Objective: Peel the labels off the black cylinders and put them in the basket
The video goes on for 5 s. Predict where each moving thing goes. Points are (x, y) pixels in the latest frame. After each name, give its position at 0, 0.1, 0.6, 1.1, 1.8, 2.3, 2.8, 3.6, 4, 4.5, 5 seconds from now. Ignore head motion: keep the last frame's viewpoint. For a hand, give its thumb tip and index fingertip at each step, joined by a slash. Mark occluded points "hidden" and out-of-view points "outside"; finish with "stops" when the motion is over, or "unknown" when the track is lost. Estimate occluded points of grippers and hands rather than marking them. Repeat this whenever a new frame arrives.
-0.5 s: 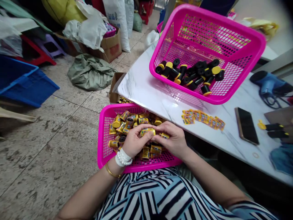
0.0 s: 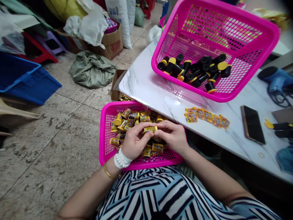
yellow printed label sleeve: hidden hidden hidden hidden (190, 121) (161, 130) (164, 137) (158, 129) (150, 128) (152, 133) (147, 128)
left hand: (153, 132)/(155, 125) (154, 133)/(157, 126) (149, 126)/(150, 131) (154, 134)/(151, 143) (152, 130)/(148, 128) (164, 127)/(159, 129) (161, 130)/(158, 134) (154, 128)/(154, 131) (150, 128)/(148, 129) (149, 132)/(147, 133) (147, 127)/(142, 127)
right hand: (153, 132)/(154, 127) (154, 132)/(154, 128) (157, 138)/(154, 130) (153, 139)/(151, 134) (190, 126)/(188, 124) (163, 135)/(161, 129) (163, 130)/(164, 134) (162, 126)/(161, 131) (153, 130)/(155, 136) (180, 71)/(180, 67) (185, 96)/(181, 92)

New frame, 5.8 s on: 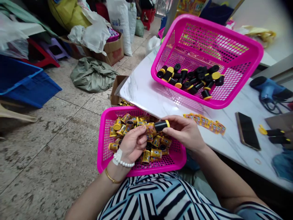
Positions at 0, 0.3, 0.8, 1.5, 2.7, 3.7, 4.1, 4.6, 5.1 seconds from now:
yellow printed label sleeve: (150, 128) (151, 129) (148, 133) (154, 137) (154, 132) (155, 140) (155, 142) (155, 139) (155, 138)
black cylinder with yellow cap: (162, 125) (161, 129) (157, 133) (156, 138) (155, 133) (156, 141) (155, 143) (157, 140) (157, 138)
left hand: (148, 127)/(146, 130) (150, 127)/(148, 129) (153, 134)/(151, 129) (162, 140)/(158, 134) (158, 131)/(155, 134) (156, 135)/(157, 142) (157, 134)/(155, 141) (161, 142)/(159, 136) (159, 143)/(158, 129)
right hand: (163, 131)/(161, 121) (161, 134)/(160, 125) (159, 141)/(159, 128) (162, 142)/(161, 134) (159, 140)/(161, 134) (161, 144)/(161, 140) (161, 145)/(161, 142) (162, 144)/(161, 137) (162, 140)/(160, 137)

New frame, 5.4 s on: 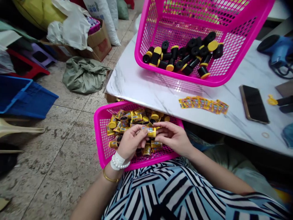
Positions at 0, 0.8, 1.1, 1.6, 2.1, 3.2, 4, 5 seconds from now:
yellow printed label sleeve: (149, 131) (151, 139) (152, 140) hidden hidden hidden hidden hidden
black cylinder with yellow cap: (150, 132) (152, 140) (152, 142) hidden hidden hidden hidden hidden
yellow printed label sleeve: hidden hidden hidden (183, 102) (175, 103) (151, 127) (146, 145) (137, 141)
left hand: (149, 129)/(148, 132) (150, 134)/(150, 141) (150, 136)/(153, 141) (130, 121)/(121, 113) (163, 116)/(160, 116) (138, 125)/(139, 127) (146, 146)/(147, 149) (134, 145)/(131, 147)
right hand: (155, 139)/(153, 126) (155, 141)/(154, 139) (153, 145)/(151, 142) (185, 103)/(183, 101) (175, 104)/(173, 104) (152, 129)/(159, 136) (149, 148)/(151, 151) (149, 62)/(156, 56)

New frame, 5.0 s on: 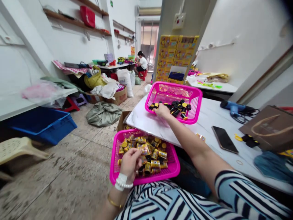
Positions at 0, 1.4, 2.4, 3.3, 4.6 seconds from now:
yellow printed label sleeve: (145, 150) (147, 154) (148, 148) (147, 148) (151, 148)
black cylinder with yellow cap: hidden hidden (155, 142) (153, 145) (157, 148)
left hand: (143, 150)/(140, 155) (145, 150)/(144, 153) (145, 147)/(145, 147) (146, 146)/(147, 147) (148, 144)/(147, 146)
right hand: (153, 110)/(157, 107) (154, 119)/(157, 123) (157, 142)/(154, 138) (154, 147)/(154, 143) (156, 150)/(157, 144)

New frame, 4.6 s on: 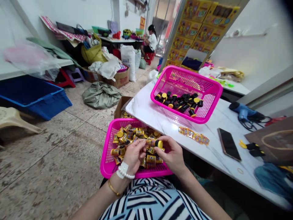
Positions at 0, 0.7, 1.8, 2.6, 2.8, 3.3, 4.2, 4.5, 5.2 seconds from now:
yellow printed label sleeve: (151, 143) (156, 141) (157, 145) (153, 144) (154, 143) (152, 143) (150, 144) (149, 146) (148, 148)
black cylinder with yellow cap: (157, 144) (160, 142) (158, 146) (154, 145) (155, 143) (153, 143) (151, 144) (150, 146) (149, 148)
left hand: (148, 138)/(146, 139) (164, 144)/(162, 140) (161, 148)/(160, 145) (157, 143)/(157, 144) (158, 146)/(159, 142) (156, 143)/(155, 143) (152, 147)/(152, 142) (153, 150)/(155, 142) (153, 150)/(152, 147)
right hand: (156, 145)/(158, 140) (162, 148)/(163, 136) (160, 152)/(161, 146) (157, 150)/(157, 144) (156, 149)/(159, 144) (155, 148)/(157, 142) (153, 147)/(155, 144) (153, 149)/(153, 145) (151, 151)/(151, 146)

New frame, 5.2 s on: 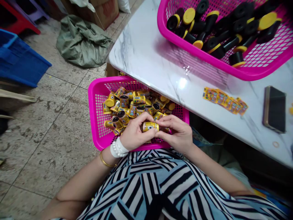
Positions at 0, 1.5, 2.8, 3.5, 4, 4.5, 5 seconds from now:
yellow printed label sleeve: (150, 127) (151, 124) (156, 126) (156, 126) (154, 125) stops
black cylinder with yellow cap: (151, 127) (153, 124) (157, 126) (157, 127) (155, 126) stops
left hand: (158, 129)/(156, 125) (151, 119)/(152, 121) (162, 131)/(160, 124) (159, 123)/(156, 129) (158, 120)/(157, 126) (156, 121)/(156, 120) (158, 130)/(160, 121)
right hand: (155, 132)/(155, 125) (161, 128)/(154, 121) (162, 130)/(161, 120) (161, 132)/(162, 128) (162, 131)/(161, 126) (159, 131)/(159, 119) (158, 130)/(160, 123)

